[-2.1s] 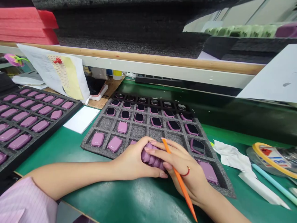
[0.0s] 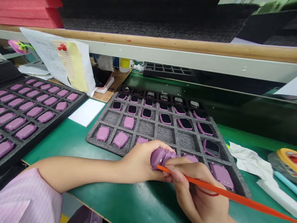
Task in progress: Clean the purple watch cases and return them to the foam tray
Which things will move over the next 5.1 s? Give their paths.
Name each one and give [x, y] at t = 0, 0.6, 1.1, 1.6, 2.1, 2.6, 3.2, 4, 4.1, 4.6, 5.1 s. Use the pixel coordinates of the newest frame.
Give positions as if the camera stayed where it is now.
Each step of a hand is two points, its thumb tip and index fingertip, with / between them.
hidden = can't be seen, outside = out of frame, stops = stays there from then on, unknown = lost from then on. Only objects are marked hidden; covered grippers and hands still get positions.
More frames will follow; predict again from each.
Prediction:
orange pointed stick: [223, 193] [196, 198] [221, 197] [220, 201] [280, 164] outside stops
folded white wipe: [278, 195] [278, 195] [278, 195] [278, 195] [282, 195] [285, 195] outside [192, 175] [186, 180] [189, 169] [184, 170]
left hand: [179, 185]/[176, 155] [178, 185]/[174, 154] [180, 184]/[174, 153] [180, 183]/[175, 154] [178, 186]/[170, 153] [173, 176]/[166, 149] [177, 181]/[167, 149] [180, 180]/[169, 151] [179, 179]/[169, 151] [181, 180]/[168, 150] [182, 180]/[168, 150]
right hand: [171, 168]/[170, 173] [167, 175]/[167, 181] [173, 171]/[173, 180] [172, 171]/[171, 181] [255, 170]/[257, 197] [278, 190]/[282, 186] outside [188, 172]/[181, 171] [185, 173]/[177, 171] [187, 169]/[179, 167] [187, 170]/[179, 167]

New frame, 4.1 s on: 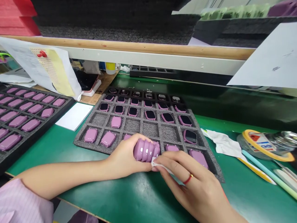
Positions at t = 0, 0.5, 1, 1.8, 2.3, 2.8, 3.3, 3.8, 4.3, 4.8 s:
folded white wipe: [161, 166] [163, 157] [159, 159] [149, 162] [147, 162] [146, 161] [140, 163] [139, 164] [141, 159] [146, 149]
left hand: [159, 167]/[151, 144] [160, 168]/[150, 144] [161, 168]/[150, 144] [158, 170]/[155, 144] [158, 171]/[156, 146] [158, 173]/[156, 146] [158, 172]/[158, 148] [158, 172]/[158, 148] [158, 172]/[158, 147] [162, 175]/[155, 148]
right hand: [161, 160]/[154, 160] [163, 157]/[156, 156] [164, 158]/[156, 156] [154, 159]/[148, 157] [152, 157]/[146, 157] [154, 158]/[146, 157] [147, 159]/[140, 161] [150, 158]/[141, 158] [150, 156]/[142, 157] [152, 151]/[146, 152]

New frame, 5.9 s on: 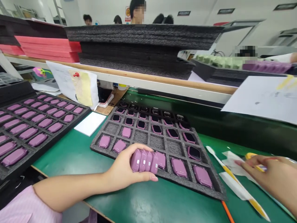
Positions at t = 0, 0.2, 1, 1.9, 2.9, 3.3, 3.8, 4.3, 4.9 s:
stack of purple watch cases: [145, 162] [146, 164] [147, 171] [147, 167] [140, 156] [143, 164] [144, 165] [140, 158] [139, 155]
crumpled white cloth: [234, 163] [221, 162] [152, 156] [163, 149] [168, 152] [170, 152] [168, 147] [169, 176] [151, 163]
left hand: [159, 181]/[150, 152] [160, 186]/[152, 155] [160, 187]/[152, 162] [160, 186]/[151, 155] [155, 177]/[146, 145] [159, 185]/[149, 151] [159, 185]/[150, 152] [157, 181]/[147, 148] [151, 167]/[146, 144]

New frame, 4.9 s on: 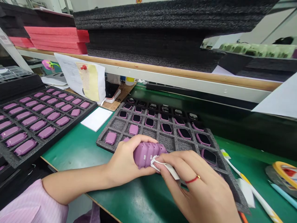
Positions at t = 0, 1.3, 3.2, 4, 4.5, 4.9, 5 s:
stack of purple watch cases: [148, 155] [151, 159] [152, 163] [150, 160] [153, 162] stops
orange pointed stick: [243, 217] hidden [229, 193] [193, 190] [255, 186] hidden hidden
crumpled white cloth: [164, 166] [187, 163] [165, 196] stops
left hand: [162, 170]/[156, 144] [169, 183]/[158, 146] [168, 184]/[160, 152] [165, 179]/[159, 151] [170, 189]/[159, 152] stops
right hand: [164, 162]/[159, 161] [183, 156]/[187, 165] [171, 179]/[168, 178] [157, 173]/[155, 178] [216, 176]/[210, 173] unknown

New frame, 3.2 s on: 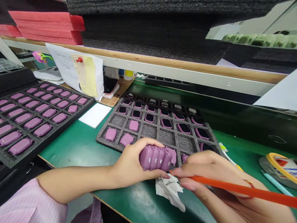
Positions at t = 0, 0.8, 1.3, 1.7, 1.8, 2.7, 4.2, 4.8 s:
stack of purple watch cases: [155, 159] [152, 156] [156, 158] [156, 160] [156, 160] [165, 165] [155, 166] [155, 168]
orange pointed stick: [241, 190] [202, 188] [259, 179] hidden hidden hidden hidden hidden
left hand: [171, 179]/[162, 147] [168, 175]/[161, 146] [174, 184]/[162, 148] [174, 187]/[164, 149] [173, 186]/[163, 148] [176, 194]/[168, 152] [174, 192]/[164, 151] [167, 185]/[168, 157]
right hand: [175, 175]/[172, 174] [160, 169]/[159, 175] [219, 170]/[213, 167] unknown

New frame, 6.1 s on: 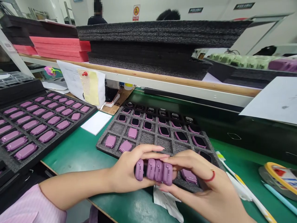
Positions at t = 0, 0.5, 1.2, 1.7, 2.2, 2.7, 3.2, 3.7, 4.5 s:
stack of purple watch cases: [154, 171] [150, 170] [145, 159] [151, 165] [151, 169] [150, 164] stops
folded white wipe: [239, 187] [239, 187] [239, 187] [239, 187] [245, 186] [183, 175] [171, 167] [170, 175] [169, 173]
left hand: [162, 186]/[162, 149] [164, 199]/[158, 163] [158, 161]/[150, 146] [165, 177]/[155, 156] [162, 185]/[158, 162] [162, 180]/[160, 158] [162, 176]/[159, 160] stops
right hand: [161, 179]/[164, 163] [168, 174]/[162, 176] [162, 165]/[158, 163] [170, 181]/[165, 178] [236, 174]/[231, 170] [177, 172]/[176, 170] [167, 166]/[165, 162] [167, 168]/[164, 165] [167, 165]/[163, 163]

